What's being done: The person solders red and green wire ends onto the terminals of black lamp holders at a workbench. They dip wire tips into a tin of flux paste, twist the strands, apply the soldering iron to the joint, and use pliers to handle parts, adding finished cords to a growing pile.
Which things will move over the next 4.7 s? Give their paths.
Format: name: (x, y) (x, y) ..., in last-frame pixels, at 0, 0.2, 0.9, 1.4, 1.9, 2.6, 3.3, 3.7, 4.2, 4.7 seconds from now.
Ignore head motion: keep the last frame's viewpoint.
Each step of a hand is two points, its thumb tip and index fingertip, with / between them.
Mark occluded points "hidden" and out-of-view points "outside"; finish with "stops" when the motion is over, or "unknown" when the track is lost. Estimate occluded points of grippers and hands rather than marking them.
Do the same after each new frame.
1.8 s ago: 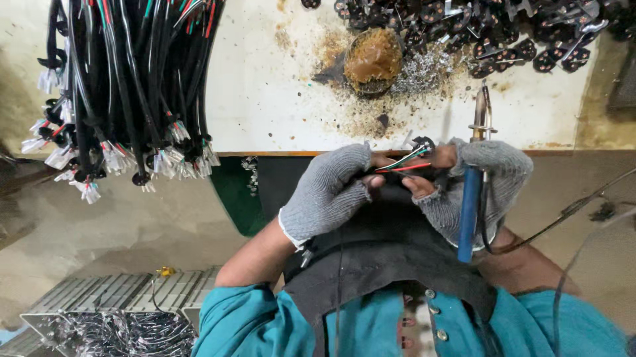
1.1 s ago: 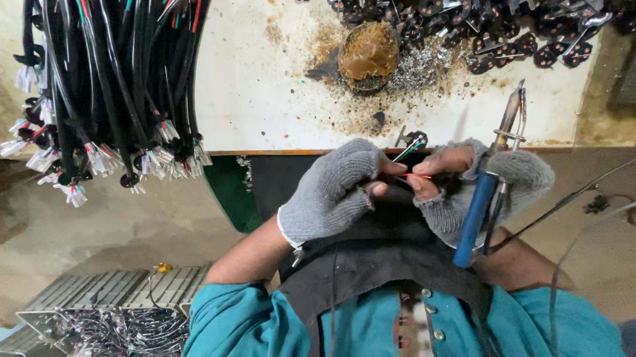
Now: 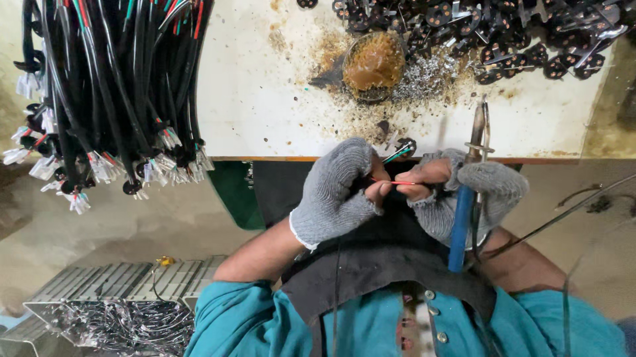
blue-handled soldering iron: (468, 188) (462, 183) (466, 178) (490, 150) (480, 148) (467, 173) (424, 155) (430, 152) (430, 152) (442, 192)
black cord with lamp holder attached: (363, 181) (360, 180) (355, 178) (295, 107) (299, 80) (363, 186) (358, 168) (355, 158) (356, 155) (355, 148)
left hand: (389, 189)/(378, 182) (383, 184)/(373, 176) (381, 187)/(374, 179) (337, 103)/(319, 110) (339, 73)/(322, 76) (384, 206)/(374, 196) (372, 180)/(359, 162) (364, 165)/(365, 139) (370, 157)/(368, 136) (376, 145)/(369, 138)
right hand: (404, 184)/(408, 181) (402, 184)/(404, 179) (402, 188)/(422, 174) (431, 161)/(426, 145) (414, 136)/(424, 130) (399, 161)/(404, 149) (400, 151)/(393, 138) (391, 153)/(397, 144) (394, 150)/(393, 143) (408, 194)/(413, 165)

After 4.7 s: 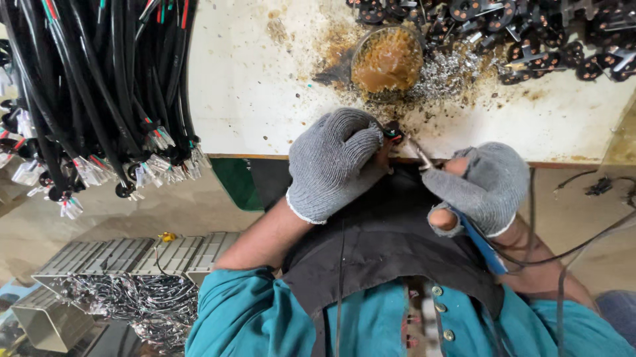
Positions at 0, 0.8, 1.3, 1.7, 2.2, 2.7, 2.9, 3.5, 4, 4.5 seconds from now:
blue-handled soldering iron: (452, 201) (439, 194) (445, 199) (450, 201) (439, 201) (450, 202) (455, 204) (457, 200) (497, 171) (463, 149)
right hand: (416, 201)/(423, 170) (421, 201)/(414, 182) (421, 194)/(421, 180) (423, 192)/(422, 181) (424, 203)/(411, 184) (423, 192)/(424, 181) (421, 195)/(426, 183) (424, 190)/(436, 177) (440, 179)/(448, 164) (422, 143)/(445, 127)

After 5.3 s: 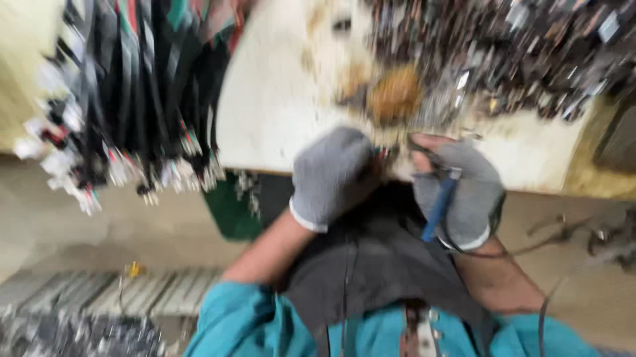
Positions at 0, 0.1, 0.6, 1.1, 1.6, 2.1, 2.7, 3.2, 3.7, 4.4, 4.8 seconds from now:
blue-handled soldering iron: (452, 174) (504, 172) (454, 173) (476, 179) (443, 180) (494, 172) (547, 153) (516, 182) (456, 186) (466, 182) (451, 179)
black cord with lamp holder attached: (358, 171) (360, 169) (361, 166) (363, 171) (364, 178) (386, 92) hidden hidden hidden hidden hidden
black round lamp holder disc: hidden hidden hidden hidden hidden hidden hidden (452, 158) hidden hidden (397, 153)
left hand: (386, 159)/(368, 154) (386, 157)/(370, 156) (377, 159)/(370, 148) (381, 162)/(373, 156) (379, 172)/(375, 166) (389, 92)/(395, 67) (388, 199)/(387, 190) (393, 184)/(400, 169) (384, 181)/(391, 173) (377, 189)/(391, 178) (367, 190)/(386, 171)
right hand: (431, 165)/(438, 154) (434, 157)/(456, 147) (409, 167)/(419, 162) (416, 169)/(467, 157) (397, 183)/(416, 161) (424, 172)/(441, 153) (497, 122)/(534, 116) (455, 163)/(488, 165) (410, 177)/(422, 180) (405, 187)/(432, 173) (423, 171)/(432, 164)

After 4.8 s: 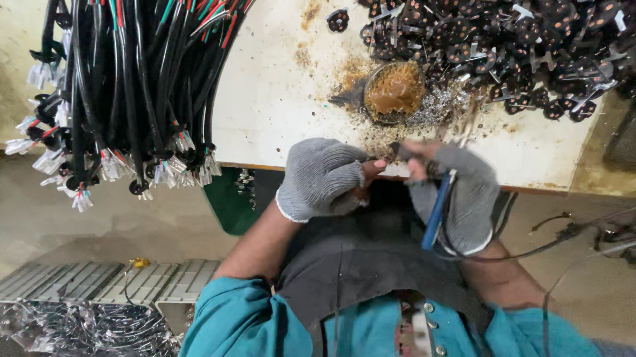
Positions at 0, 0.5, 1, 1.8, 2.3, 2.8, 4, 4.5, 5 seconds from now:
blue-handled soldering iron: (450, 177) (433, 212) (425, 213) (416, 206) (416, 206) (434, 219) (467, 204) stops
left hand: (365, 187)/(384, 168) (374, 167)/(382, 154) (377, 173)/(385, 155) (383, 159)/(385, 149) (378, 159)/(385, 144) (381, 157)/(376, 149) (377, 183)/(382, 168) (376, 177)/(388, 164) (378, 180)/(386, 162)
right hand: (422, 168)/(431, 161) (404, 210)/(407, 201) (401, 215)/(428, 209) (400, 199)/(426, 205) (399, 202)/(429, 208) (412, 214)/(414, 204) (445, 203)/(432, 186) (438, 205)/(432, 188) (437, 205)/(436, 190)

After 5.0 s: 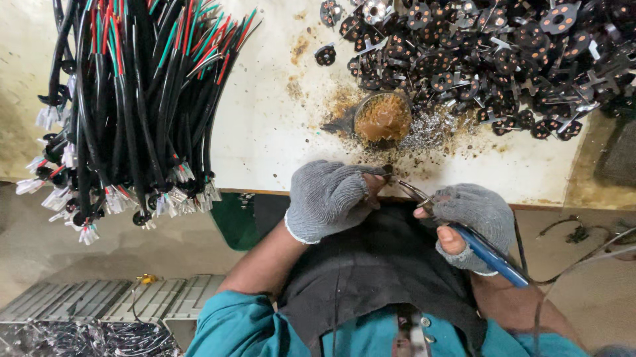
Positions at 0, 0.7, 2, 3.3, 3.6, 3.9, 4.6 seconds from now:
blue-handled soldering iron: (460, 230) (488, 212) (446, 189) (471, 235) (472, 230) (471, 231) (459, 191)
black round lamp holder disc: (386, 174) (381, 190) (398, 172) (396, 179) stops
black cord with red and green wires: hidden hidden (126, 125) (364, 226) (364, 224) (365, 225) (317, 151)
left hand: (375, 203)/(380, 188) (375, 194)/(380, 189) (159, 128)/(128, 117) (390, 232)/(389, 225) (388, 229)/(385, 224) (388, 236)/(383, 229) (348, 150)/(332, 149)
right hand: (433, 228)/(432, 211) (451, 206)/(456, 197) (410, 176)/(424, 169) (410, 231)/(435, 223) (401, 227)/(412, 221) (413, 231)/(433, 219) (412, 180)/(426, 182)

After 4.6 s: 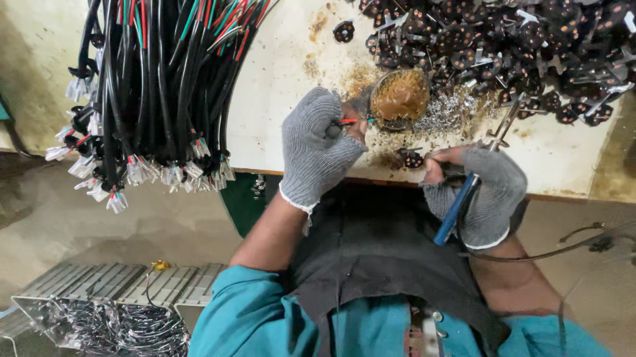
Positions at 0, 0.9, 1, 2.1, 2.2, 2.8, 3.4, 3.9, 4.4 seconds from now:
blue-handled soldering iron: (476, 174) (452, 179) (450, 183) (456, 230) (456, 230) (448, 228) (448, 229) (458, 232) (448, 231)
black cord with red and green wires: (331, 129) (336, 126) (335, 173) (376, 182) stops
left hand: (363, 129)/(346, 126) (369, 117)/(355, 115) (375, 161)/(360, 161) (394, 188)/(389, 173) (396, 189)/(389, 173) stops
right hand: (426, 162)/(441, 165) (407, 167)/(426, 167) (408, 171)/(424, 167) (434, 218)/(431, 206) (434, 217)/(431, 205) (430, 226)/(424, 209) (431, 227)/(426, 208) (438, 219)/(434, 209) (430, 226)/(425, 214)

